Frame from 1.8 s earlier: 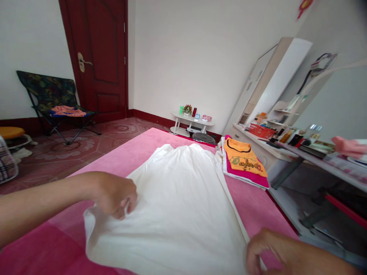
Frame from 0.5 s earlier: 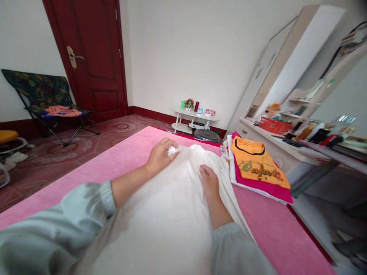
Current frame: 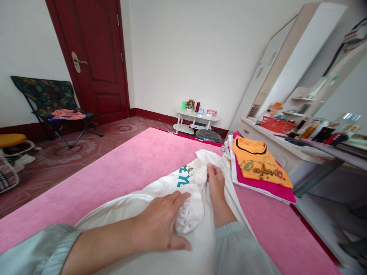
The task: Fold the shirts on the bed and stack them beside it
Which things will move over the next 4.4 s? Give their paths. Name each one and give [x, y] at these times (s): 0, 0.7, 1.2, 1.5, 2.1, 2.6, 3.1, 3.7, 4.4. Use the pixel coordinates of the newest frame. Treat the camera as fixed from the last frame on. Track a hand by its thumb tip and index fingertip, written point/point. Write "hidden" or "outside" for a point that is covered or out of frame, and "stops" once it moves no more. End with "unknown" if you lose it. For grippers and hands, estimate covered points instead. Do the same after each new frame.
white T-shirt: [183, 214] [177, 199] [179, 196] [179, 195] [178, 197] [182, 196] [181, 197] [176, 197] [177, 199]
left hand: [187, 247]/[193, 200] [175, 157]/[173, 152] [184, 169]/[180, 160] [184, 168]/[180, 160] [173, 161]/[171, 152] [173, 163]/[172, 152] [177, 165]/[179, 159] [168, 147]/[166, 142] [167, 176]/[167, 178]
right hand: [208, 165]/[210, 165] [209, 168]/[208, 166] [207, 158]/[205, 156] unknown

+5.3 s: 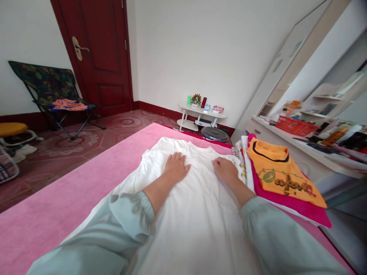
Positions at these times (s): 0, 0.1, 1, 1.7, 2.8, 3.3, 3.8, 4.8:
white T-shirt: [186, 202] [187, 201] [181, 201] [182, 216] [185, 215] [185, 213] [184, 214] [182, 217]
left hand: [189, 164]/[186, 156] [189, 164]/[186, 156] [194, 165]/[190, 157] [190, 172]/[184, 161] [178, 174]/[187, 163] [182, 168]/[186, 158] unknown
right hand: [215, 161]/[215, 164] [223, 155]/[222, 154] [202, 178]/[200, 171] [216, 218]/[213, 195] unknown

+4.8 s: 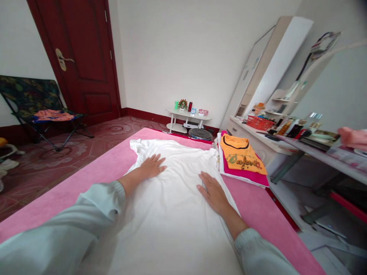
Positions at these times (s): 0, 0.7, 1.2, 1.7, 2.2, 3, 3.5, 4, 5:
white T-shirt: [173, 195] [170, 210] [168, 214] [169, 212] [172, 203] [177, 188] [175, 185] [171, 187] [173, 185]
left hand: [166, 167]/[165, 159] [108, 195]/[108, 193] [110, 192]/[101, 196] [97, 204]/[98, 199] [176, 182]/[179, 169] [182, 165]/[179, 157] stops
right hand: [199, 186]/[199, 175] [247, 228]/[243, 226] [261, 266]/outside outside [190, 204]/[191, 181] [196, 175]/[197, 169] [191, 145]/[190, 141] [178, 146]/[180, 143] [198, 172]/[192, 168]

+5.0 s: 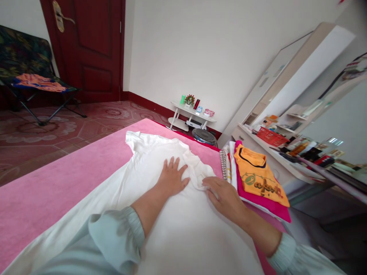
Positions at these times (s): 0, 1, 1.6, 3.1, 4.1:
right hand: [211, 193]/[201, 185] [252, 180]/[251, 178] [211, 161]/[214, 157] unknown

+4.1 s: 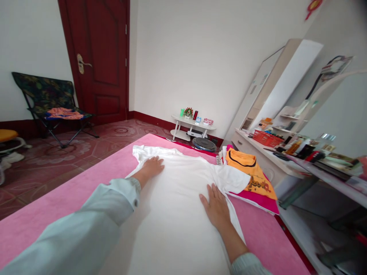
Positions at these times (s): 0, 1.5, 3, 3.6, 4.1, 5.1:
white T-shirt: [175, 202] [180, 201] [170, 205] [168, 200] [174, 200] [173, 221]
left hand: [164, 165]/[164, 161] [184, 158]/[181, 154] unknown
right hand: [203, 195]/[209, 186] [203, 195]/[208, 186] [188, 188]/[195, 180] [185, 187]/[185, 181] unknown

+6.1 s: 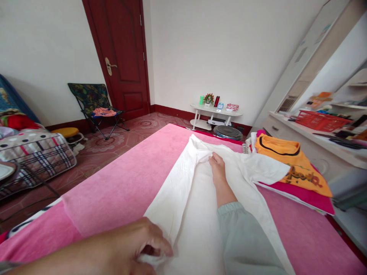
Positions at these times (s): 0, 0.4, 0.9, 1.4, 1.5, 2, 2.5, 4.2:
white T-shirt: [206, 206] [203, 202] [206, 194] [208, 189] [208, 189] [205, 187] [204, 185] [205, 183]
left hand: outside/[172, 261] [194, 162]/[194, 155] [194, 164]/[191, 155] [195, 164]/[195, 156] [195, 164]/[195, 156] unknown

